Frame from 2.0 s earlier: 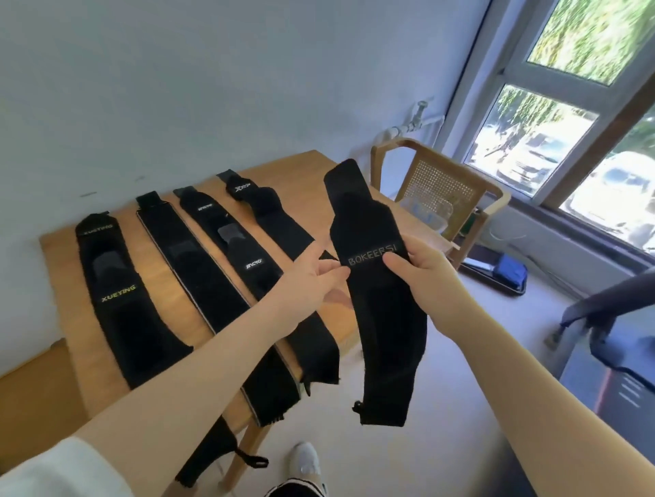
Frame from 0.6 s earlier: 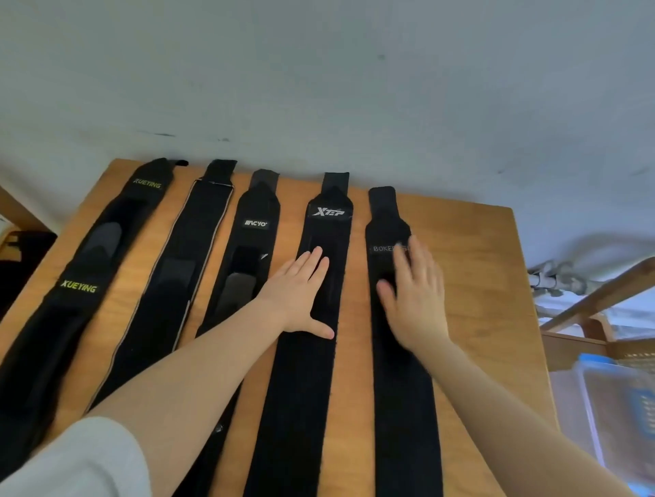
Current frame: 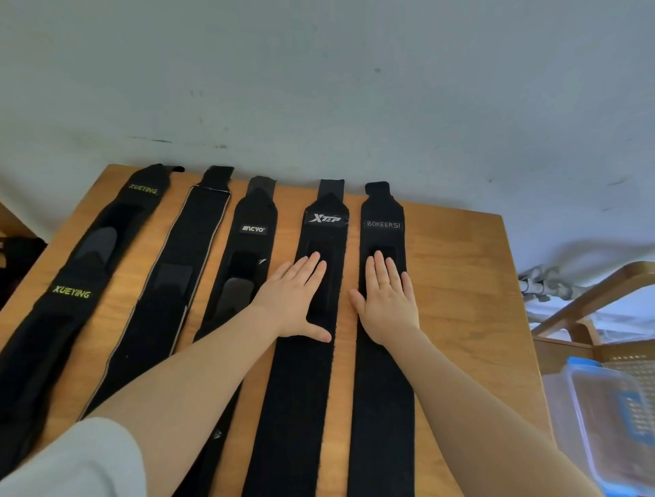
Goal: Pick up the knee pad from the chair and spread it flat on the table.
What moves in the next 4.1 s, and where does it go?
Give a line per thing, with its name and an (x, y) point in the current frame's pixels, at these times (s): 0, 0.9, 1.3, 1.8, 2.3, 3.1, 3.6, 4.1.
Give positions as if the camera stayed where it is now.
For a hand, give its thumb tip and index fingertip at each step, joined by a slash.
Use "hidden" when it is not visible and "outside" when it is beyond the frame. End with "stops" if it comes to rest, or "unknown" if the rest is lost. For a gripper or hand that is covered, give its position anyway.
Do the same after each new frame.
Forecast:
black BOKEERSI wrap: (384, 359) (406, 285) stops
left hand: (334, 329)/(325, 252) outside outside outside outside outside outside outside
right hand: (354, 284)/(374, 251) outside outside outside outside outside outside outside

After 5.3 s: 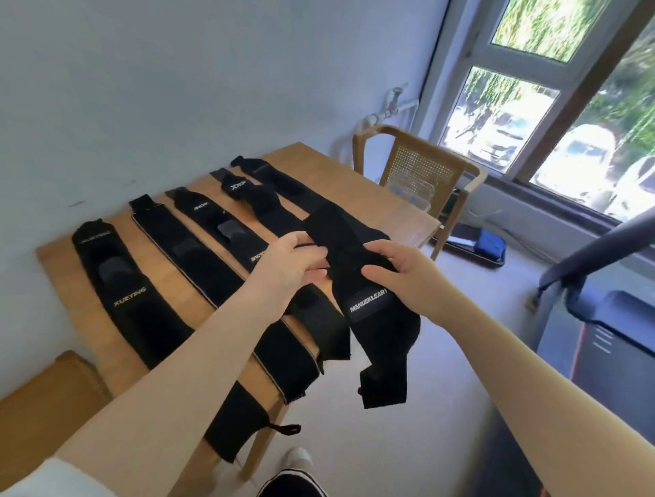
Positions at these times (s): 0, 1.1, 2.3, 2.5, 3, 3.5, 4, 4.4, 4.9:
black MANUEKLEAR wrap: (377, 313) (352, 206) (332, 206) (317, 183) stops
left hand: (325, 249)/(322, 236) (311, 210)/(288, 170) (310, 209)/(281, 175) (312, 197)/(291, 178) (124, 359)/(96, 348) outside outside outside outside
right hand: (362, 265)/(352, 244) (320, 157)/(315, 158) (311, 189)/(305, 175) (308, 175)/(299, 169) (164, 315)/(140, 310) outside outside outside outside

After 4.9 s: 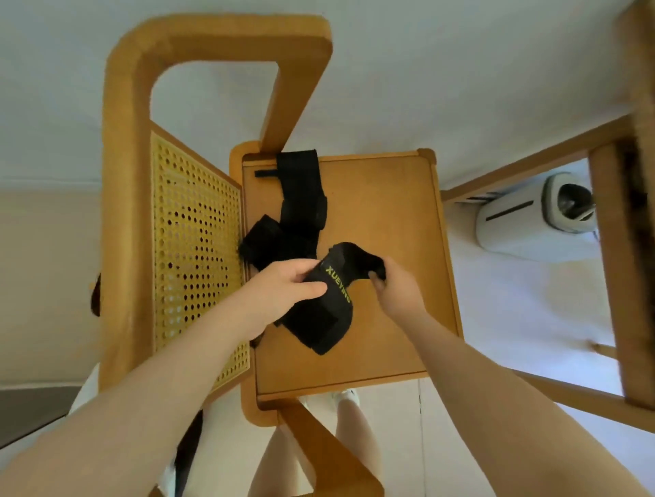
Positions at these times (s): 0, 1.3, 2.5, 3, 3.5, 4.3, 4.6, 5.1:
black XUEYING wrap: (330, 292) hidden hidden outside outside outside outside outside

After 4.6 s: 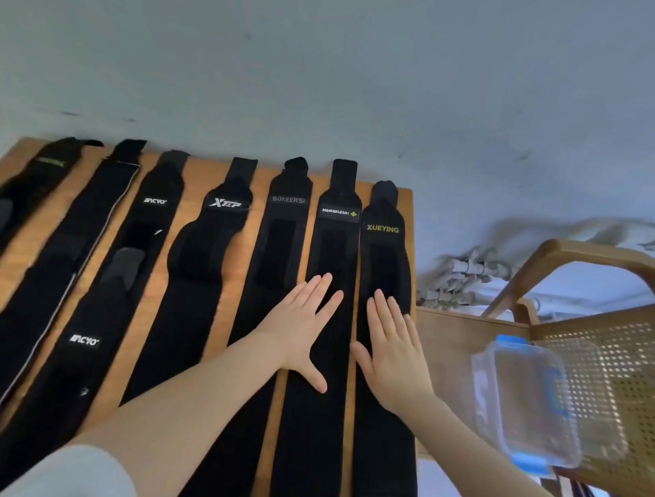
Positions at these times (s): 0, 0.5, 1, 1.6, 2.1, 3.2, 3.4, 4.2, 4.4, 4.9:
black XUEYING wrap: (386, 343) (382, 323) (384, 310) stops
left hand: (330, 380)/(344, 282) (340, 367)/(344, 288) outside outside outside outside outside outside outside unknown
right hand: (356, 339)/(371, 295) (343, 302)/(359, 269) outside outside outside outside outside outside outside unknown

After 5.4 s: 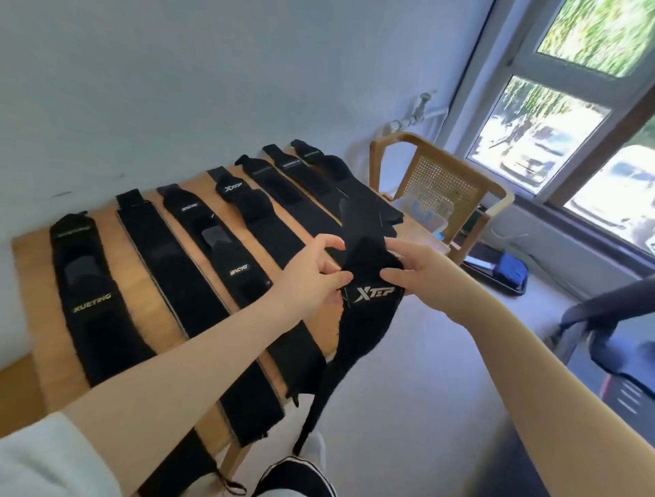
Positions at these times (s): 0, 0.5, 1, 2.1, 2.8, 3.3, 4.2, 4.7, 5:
black XTEP wrap: (363, 313) (334, 248) (307, 264) (309, 268) (321, 279) (296, 257) stops
left hand: (351, 273)/(348, 247) (267, 212)/(269, 203) (266, 240)/(248, 208) (257, 234)/(247, 206) (270, 232)/(242, 207) (212, 282)/(200, 265) outside outside outside
right hand: (378, 270)/(358, 245) (317, 208)/(312, 210) (277, 224)/(273, 224) (265, 233)/(251, 208) (284, 262)/(281, 243) (256, 267)/(250, 266) outside outside outside

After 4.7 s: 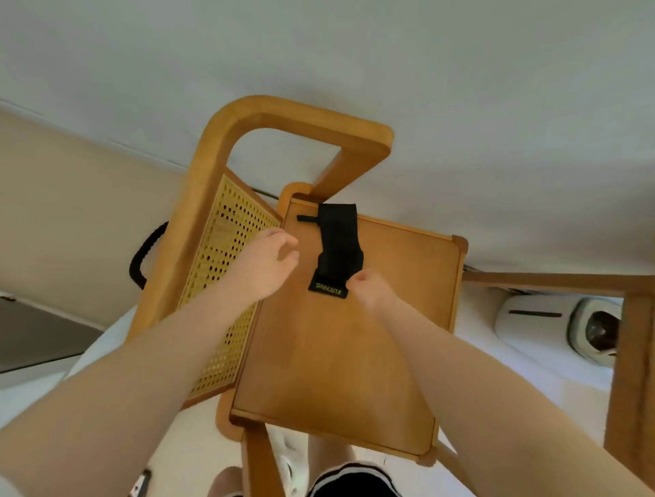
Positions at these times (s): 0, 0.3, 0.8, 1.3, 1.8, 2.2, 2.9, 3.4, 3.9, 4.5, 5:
black XUEYING wrap: (338, 251) (334, 254) (348, 272) outside outside hidden hidden outside outside outside outside
left hand: (297, 249)/(298, 238) (302, 249)/(307, 240) (309, 267)/(334, 254) unknown
right hand: (351, 278)/(353, 276) (341, 268)/(347, 265) (385, 249)/(377, 222) outside outside outside unknown

